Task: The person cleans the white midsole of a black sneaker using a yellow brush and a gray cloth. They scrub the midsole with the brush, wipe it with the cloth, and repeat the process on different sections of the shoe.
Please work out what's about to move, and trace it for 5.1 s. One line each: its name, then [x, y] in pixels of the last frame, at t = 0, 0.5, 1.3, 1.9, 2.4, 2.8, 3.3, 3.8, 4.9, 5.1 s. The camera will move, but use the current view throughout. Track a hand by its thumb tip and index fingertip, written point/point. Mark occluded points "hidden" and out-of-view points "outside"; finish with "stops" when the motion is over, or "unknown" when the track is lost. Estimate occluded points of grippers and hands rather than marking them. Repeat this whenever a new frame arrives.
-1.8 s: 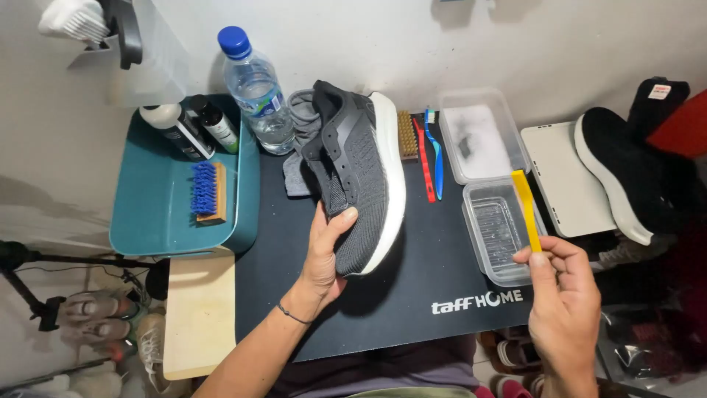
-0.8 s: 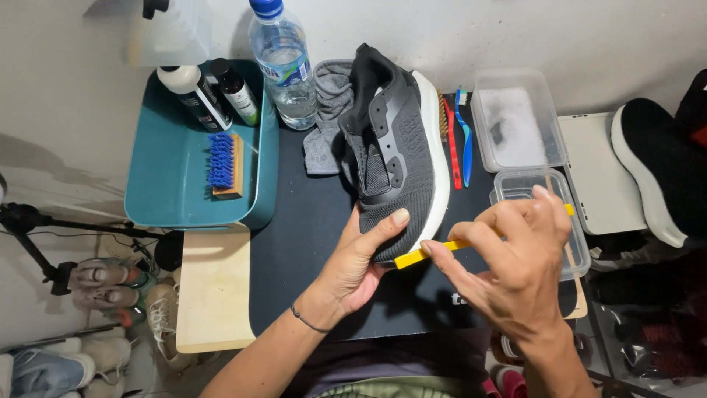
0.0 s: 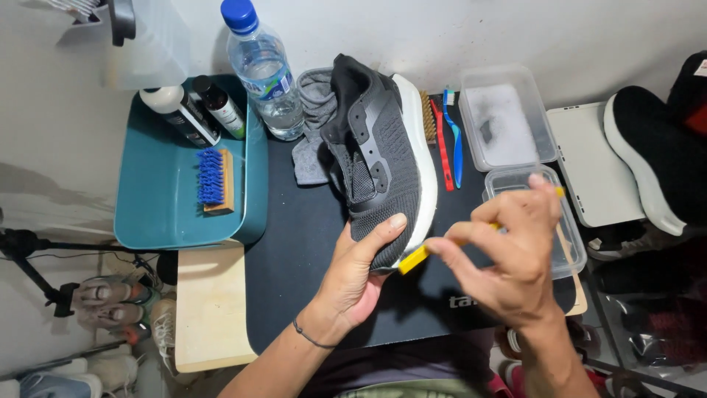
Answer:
yellow brush: [482, 229] [482, 236] [507, 234] [479, 262] [479, 263] [481, 259] [476, 259] [511, 256] [489, 262] [492, 264]
right hand: [427, 241]/[452, 238] [422, 246]/[451, 248] [439, 243]/[461, 246] [427, 259]/[446, 265] [429, 256]/[446, 265] [430, 254]/[449, 264] [429, 257]/[448, 265] [464, 234]/[479, 254] [439, 254]/[457, 268] [442, 255]/[460, 266]

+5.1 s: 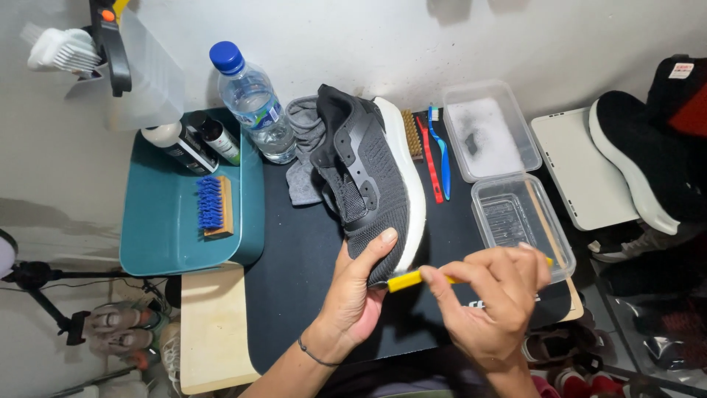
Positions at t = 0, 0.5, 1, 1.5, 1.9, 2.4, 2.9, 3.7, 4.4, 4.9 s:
dark gray mesh sneaker with white midsole: [369, 185] [368, 183] [371, 184] [375, 186] [382, 186] [387, 186] [385, 184] [373, 184] [378, 183] [379, 184]
yellow brush: [470, 272] [477, 272] [481, 275] [488, 279] [494, 280] [495, 282] [510, 274] [492, 253] [495, 254] [487, 245]
left hand: [394, 234]/[383, 203] [393, 233]/[382, 203] [400, 233]/[386, 201] [405, 233]/[388, 202] [416, 234]/[392, 201] [421, 231]/[395, 201] [418, 230]/[392, 201] [400, 230]/[388, 207] [408, 231]/[389, 201] [410, 232]/[390, 201]
right hand: [423, 266]/[441, 275] [434, 256]/[449, 271] [440, 259]/[456, 276] [445, 264]/[461, 277] [453, 268]/[468, 278] [454, 272]/[467, 282] [470, 258]/[482, 271] [457, 238]/[471, 253] [447, 250]/[464, 259] [437, 256]/[458, 257]

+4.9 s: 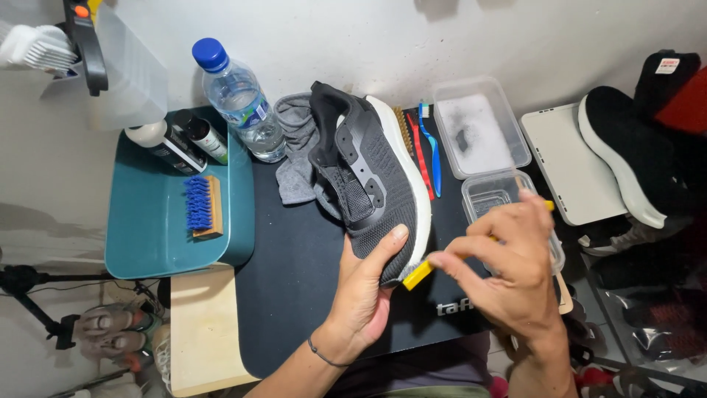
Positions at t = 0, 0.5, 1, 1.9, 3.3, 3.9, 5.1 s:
dark gray mesh sneaker with white midsole: [371, 182] [370, 182] [370, 181] [370, 178] [362, 163] stops
yellow brush: [478, 243] [490, 237] [497, 244] [491, 233] [495, 219] [470, 239] [456, 241]
left hand: [401, 231]/[382, 199] [400, 231]/[380, 201] [397, 230]/[381, 203] [398, 227]/[382, 198] [380, 209]/[374, 195] stops
right hand: [428, 255]/[449, 256] [437, 243]/[459, 246] [445, 241]/[466, 251] [436, 238]/[456, 242] [438, 215]/[457, 223] [418, 243]/[436, 248] [405, 248]/[425, 252]

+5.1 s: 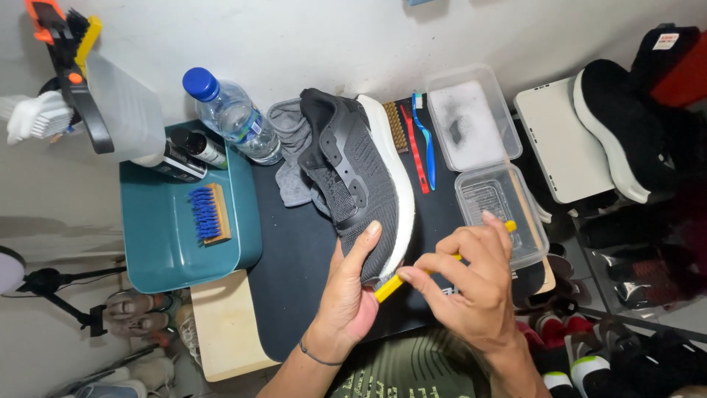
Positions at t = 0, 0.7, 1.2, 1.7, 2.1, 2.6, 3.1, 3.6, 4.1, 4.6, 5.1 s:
yellow brush: [446, 261] [452, 260] [460, 255] [476, 245] [449, 256] [457, 251] [467, 250] [473, 240] [483, 243] [474, 244] [480, 237]
right hand: [401, 267]/[419, 270] [405, 264]/[423, 267] [412, 255]/[431, 260] [429, 237]/[444, 248] [403, 259]/[422, 265] [411, 253]/[429, 258] [416, 248]/[437, 253] [423, 238]/[441, 243] [431, 231]/[449, 244] [427, 239]/[441, 246] [435, 226]/[449, 237]

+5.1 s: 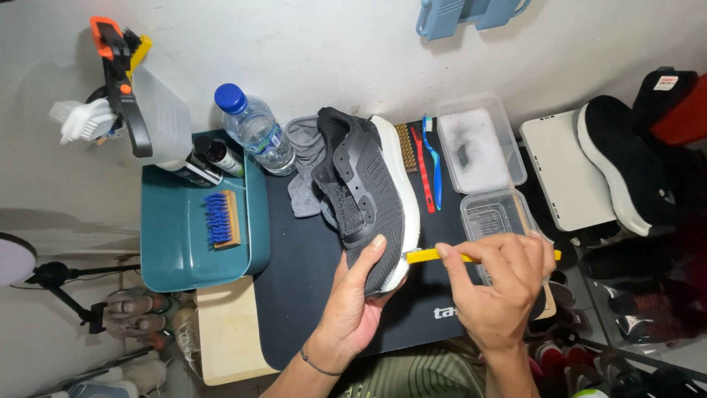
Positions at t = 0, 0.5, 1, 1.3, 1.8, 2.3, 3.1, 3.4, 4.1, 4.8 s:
yellow brush: [483, 255] [475, 245] [465, 237] [447, 246] [441, 245] [446, 260] [447, 275] [462, 255] [450, 275] [477, 245]
left hand: [381, 239]/[377, 224] [376, 239]/[375, 224] [367, 243]/[369, 229] [363, 245]/[368, 234] [361, 244]/[366, 235] [371, 245]/[376, 229] [378, 244]/[380, 222] [379, 244]/[378, 224] [380, 245]/[380, 221] [377, 241]/[378, 229]
right hand: [440, 243]/[454, 255] [437, 236]/[451, 247] [430, 233]/[445, 239] [413, 248]/[427, 252] [406, 250]/[421, 254] [408, 267]/[424, 268] [401, 285]/[420, 286] [416, 258]/[433, 262] [406, 283]/[423, 287] [433, 240]/[449, 251]

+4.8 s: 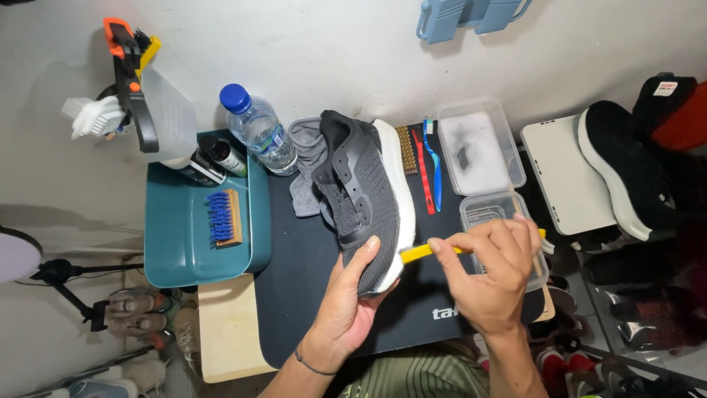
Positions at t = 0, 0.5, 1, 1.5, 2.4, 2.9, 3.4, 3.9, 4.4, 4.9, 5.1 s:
dark gray mesh sneaker with white midsole: [366, 201] [367, 201] [359, 205] [355, 211] [335, 221] [348, 212] [349, 211] [356, 206] stops
yellow brush: [473, 243] [486, 236] [519, 180] [470, 175] [477, 189] stops
gray cloth with yellow patch: hidden hidden hidden hidden [385, 218] [418, 280] [393, 258] [398, 267] [395, 279] [393, 287] [392, 287]
left hand: [375, 239]/[376, 228] [376, 242]/[377, 228] [363, 253]/[366, 237] [348, 254]/[356, 242] [320, 288]/[335, 259] [340, 268]/[350, 246] [354, 249]/[352, 234] [358, 251]/[358, 239] stops
right hand: [430, 238]/[446, 249] [444, 225]/[458, 235] [535, 192]/[527, 180] [483, 181]/[480, 188] [364, 221]/[395, 227] [423, 281]/[439, 272] [387, 254]/[396, 246] [394, 253]/[394, 248] [388, 270]/[393, 266] [390, 277]/[391, 265] [387, 272]/[388, 267]

